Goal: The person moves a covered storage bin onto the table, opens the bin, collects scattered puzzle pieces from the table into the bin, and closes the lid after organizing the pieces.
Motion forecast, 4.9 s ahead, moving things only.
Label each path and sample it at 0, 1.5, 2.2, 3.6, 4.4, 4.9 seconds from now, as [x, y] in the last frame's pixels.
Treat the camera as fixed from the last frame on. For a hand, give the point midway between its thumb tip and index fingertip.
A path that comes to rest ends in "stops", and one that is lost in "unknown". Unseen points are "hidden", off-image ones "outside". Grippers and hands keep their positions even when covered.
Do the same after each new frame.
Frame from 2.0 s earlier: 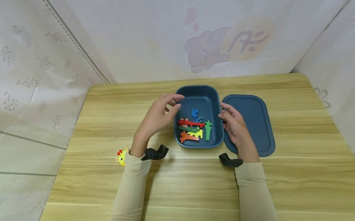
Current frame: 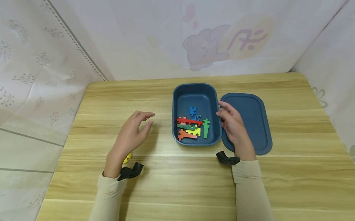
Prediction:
yellow giraffe-head puzzle piece: [128, 157] [128, 157] [123, 156] [126, 148] [133, 135] [135, 120]
left hand: [159, 119] [138, 148] [135, 154] [138, 148] [145, 137] [150, 123]

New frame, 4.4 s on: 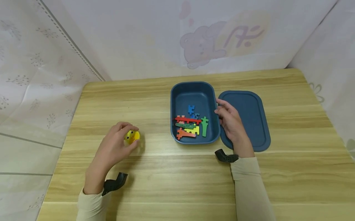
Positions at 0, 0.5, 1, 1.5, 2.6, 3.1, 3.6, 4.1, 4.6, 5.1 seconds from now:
yellow giraffe-head puzzle piece: [131, 136] [137, 122] [140, 111] [146, 110] [156, 102] [163, 104] [169, 105] [175, 106] [182, 111] [193, 115]
left hand: [143, 137] [149, 123] [152, 112] [158, 111] [167, 103] [174, 103] [179, 103] [186, 106] [194, 111] [194, 111]

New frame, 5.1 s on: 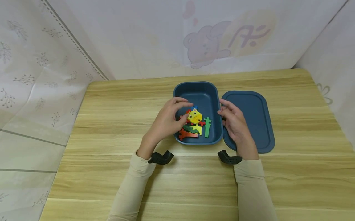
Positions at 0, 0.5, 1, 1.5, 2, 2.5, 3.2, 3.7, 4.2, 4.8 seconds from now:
left hand: [197, 111] [195, 111] [180, 100] [166, 98] [159, 97] [158, 98] [169, 101] [168, 98] stops
right hand: [226, 105] [226, 104] [226, 105] [227, 105] [225, 105] [226, 104] [225, 105] [233, 101] [235, 96] [245, 99]

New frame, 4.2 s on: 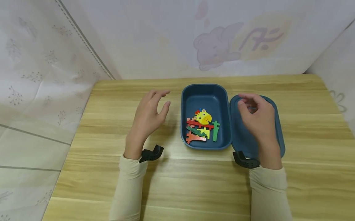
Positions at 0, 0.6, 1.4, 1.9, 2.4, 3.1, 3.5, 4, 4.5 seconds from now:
dark blue bin lid: [256, 126] [256, 126] [256, 126] [256, 126] [256, 127] [255, 127] [257, 130] [249, 131] [250, 132]
left hand: [176, 97] [177, 99] [187, 107] [190, 109] stops
right hand: [246, 99] [255, 102] [277, 110] [285, 118] [287, 121] [285, 120] [290, 120] [283, 121] [278, 122]

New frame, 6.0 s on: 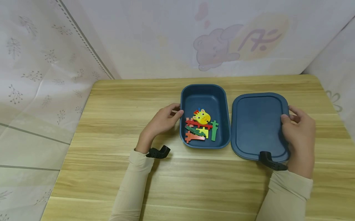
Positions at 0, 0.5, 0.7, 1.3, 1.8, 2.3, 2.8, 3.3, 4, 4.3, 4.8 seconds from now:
dark blue bin lid: [260, 126] [267, 124] [264, 123] [264, 121] [252, 120] [237, 117] [231, 117] [225, 117] [215, 116] [213, 115] [208, 115]
right hand: [294, 110] [302, 111] [298, 110] [296, 108] [281, 106] [266, 105] [259, 105] [252, 104] [243, 102] [241, 103] [234, 104]

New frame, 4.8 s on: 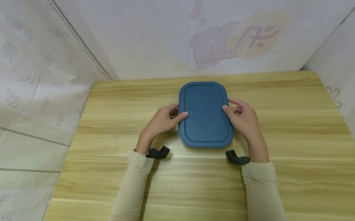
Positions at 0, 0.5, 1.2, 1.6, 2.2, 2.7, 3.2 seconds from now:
left hand: [192, 109] [191, 109] [190, 108] [185, 96] [202, 103] [201, 103] unknown
right hand: [233, 103] [230, 100] [230, 98] [228, 95] [213, 96] stops

